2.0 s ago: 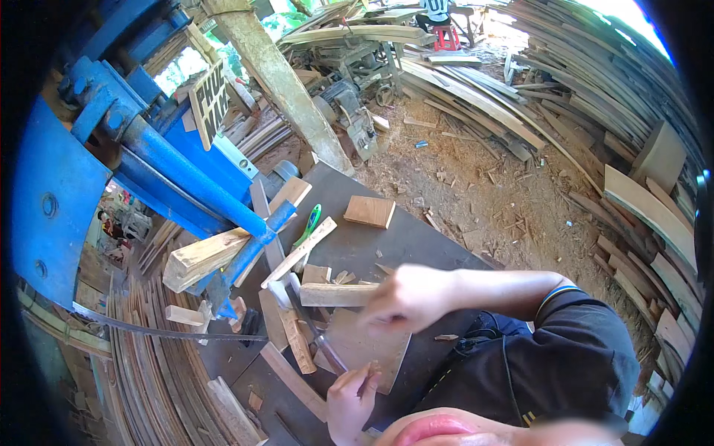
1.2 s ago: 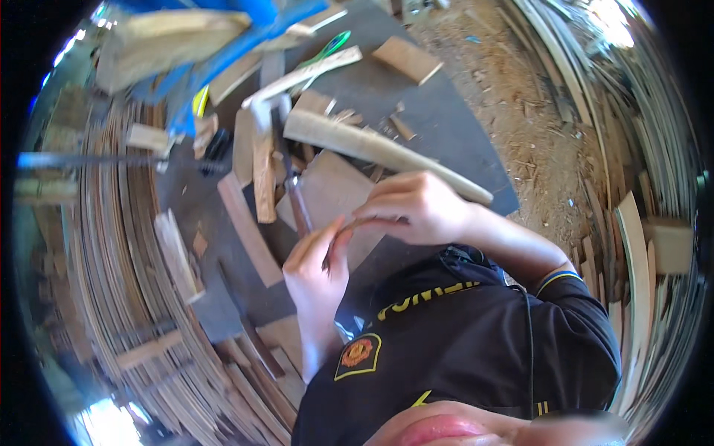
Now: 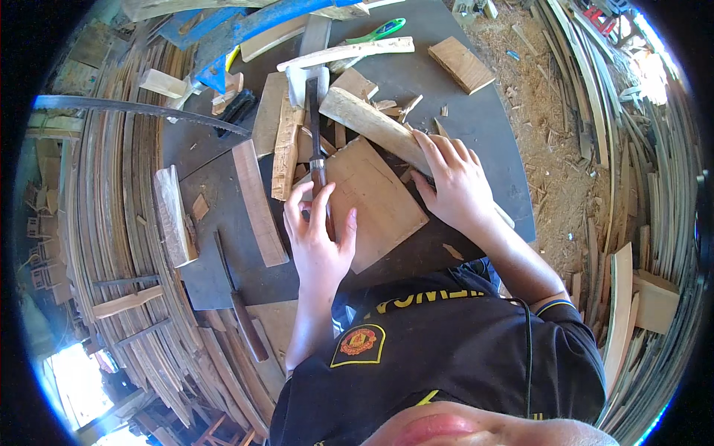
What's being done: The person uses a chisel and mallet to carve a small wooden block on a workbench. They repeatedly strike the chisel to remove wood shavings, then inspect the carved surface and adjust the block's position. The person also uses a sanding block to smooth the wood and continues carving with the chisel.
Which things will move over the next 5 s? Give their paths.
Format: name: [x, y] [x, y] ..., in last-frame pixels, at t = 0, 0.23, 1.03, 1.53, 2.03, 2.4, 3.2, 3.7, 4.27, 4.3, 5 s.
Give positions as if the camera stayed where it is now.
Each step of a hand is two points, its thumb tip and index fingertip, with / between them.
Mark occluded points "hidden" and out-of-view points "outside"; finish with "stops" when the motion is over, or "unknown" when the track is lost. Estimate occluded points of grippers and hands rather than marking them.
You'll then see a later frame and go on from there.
knife with reddish wooden handle: [317, 165] [316, 164] [257, 191] [257, 187] [259, 192] [262, 184] [262, 173] [266, 167] [298, 151] [295, 149] [302, 149]
left hand: [355, 211]/[332, 185] [344, 205]/[315, 185] [276, 234]/[267, 218] [271, 229]/[261, 212] [258, 220]/[256, 212] [262, 212]/[262, 208] [266, 199]/[266, 203] [290, 201]/[286, 203] [329, 205]/[323, 207] [328, 206]/[322, 208] [329, 209]/[324, 215]
right hand: [420, 173]/[420, 131] [420, 173]/[418, 129] [421, 171]/[421, 130] [422, 171]/[421, 127] [422, 168]/[421, 127] [432, 163]/[427, 123] [441, 151]/[432, 113] [443, 139]/[447, 111] [470, 126]/[477, 94] [467, 126]/[474, 94] [463, 128]/[472, 98]

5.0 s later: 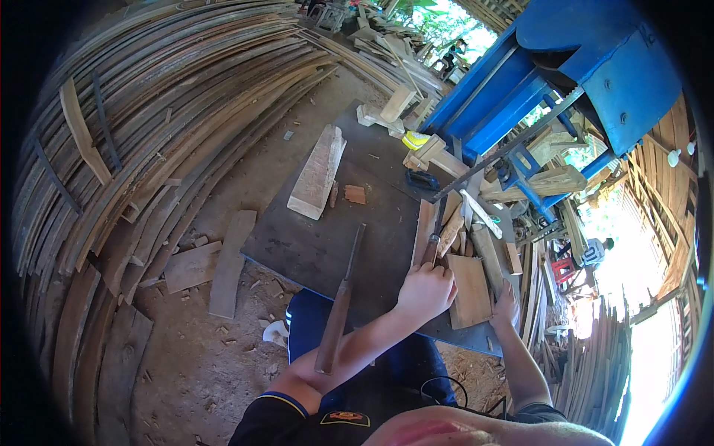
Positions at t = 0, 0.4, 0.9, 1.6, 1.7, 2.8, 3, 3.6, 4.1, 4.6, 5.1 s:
long thick wooden stick: [494, 274] [494, 274] [494, 274] [493, 290] [494, 291] [509, 255] [504, 254] [505, 255] [503, 258] [505, 259] [512, 266]
left hand: [451, 282]/[442, 285] [444, 278]/[434, 283] [428, 263]/[418, 268] [409, 252]/[396, 262] [409, 252]/[396, 262] [425, 265]/[414, 272] [420, 262]/[410, 268] [360, 179]/[340, 168] [341, 187]/[332, 180] [349, 190]/[339, 177] [430, 208]/[424, 202]
right hand: [491, 292]/[505, 279] [486, 291]/[500, 277] [480, 286]/[492, 274] [477, 288]/[484, 277] [478, 287]/[485, 277] [502, 262]/[511, 248] [497, 260]/[506, 246] [495, 265]/[510, 251] [493, 266]/[507, 252] [492, 265]/[505, 253] [491, 260]/[494, 251]

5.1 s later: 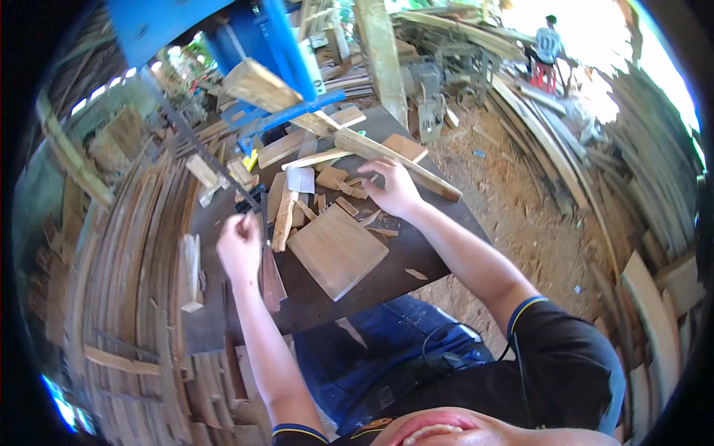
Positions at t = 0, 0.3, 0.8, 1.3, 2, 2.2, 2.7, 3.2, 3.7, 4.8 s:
small flat reddish wood chip: hidden [335, 192] [338, 205] [337, 208] [320, 196] [324, 197] [336, 203] stops
left hand: [255, 222]/[250, 223] [341, 195]/[334, 191] [345, 206]/[343, 200] [346, 207]/[341, 206] [332, 195]/[330, 189] [335, 195]/[333, 190] [346, 201]/[347, 198] [346, 200]/[346, 196] [345, 199]/[346, 200] [343, 198]/[343, 192]
right hand: [366, 184]/[362, 172] [350, 190]/[346, 185] [355, 206]/[352, 199] [355, 206]/[354, 199] [355, 186]/[355, 184] [355, 185]/[354, 181] [355, 200]/[356, 197] [354, 199]/[356, 195] [354, 203]/[355, 196] [352, 198]/[350, 195]

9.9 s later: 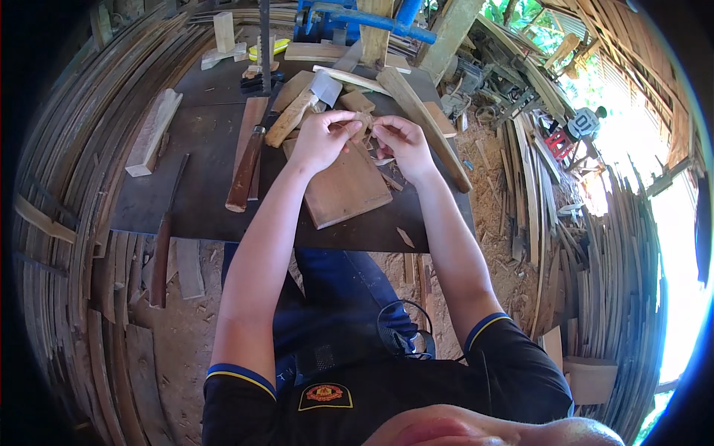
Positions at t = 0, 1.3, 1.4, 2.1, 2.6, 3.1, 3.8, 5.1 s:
small flat reddish wood chip: [360, 125] [363, 134] [356, 132] [350, 131] [328, 117] [356, 125] [359, 133] [335, 125]
left hand: [361, 126]/[358, 119] [365, 137]/[362, 131] [358, 139]/[356, 132] [346, 133]/[349, 128] [339, 114]/[342, 114] [359, 129]/[357, 126] [359, 138]/[361, 132] [334, 128]/[332, 128]
right hand: [374, 128]/[371, 127] [371, 139]/[374, 135] [363, 143]/[369, 137] [352, 139]/[366, 139] [380, 127]/[379, 127] [364, 135]/[363, 133] [363, 140]/[372, 142] [342, 135]/[347, 133]

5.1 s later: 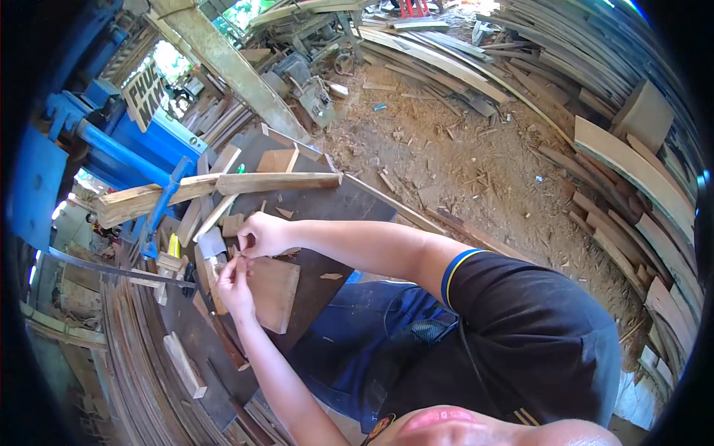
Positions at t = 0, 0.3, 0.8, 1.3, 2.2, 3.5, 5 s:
small flat reddish wood chip: [239, 256] [240, 255] [240, 253] [252, 243] [249, 242] hidden hidden
left hand: [240, 259]/[243, 255] [240, 256]/[241, 251] [240, 253]/[241, 252] [253, 249]/[254, 248] [249, 243]/[251, 244] [211, 274]/[227, 274] [292, 288]/[277, 280]
right hand: [247, 256]/[248, 251] [247, 255]/[246, 249] [248, 254]/[248, 249] [258, 253]/[259, 243] [256, 244]/[256, 238] [251, 212]/[247, 208] [279, 173]/[270, 158]

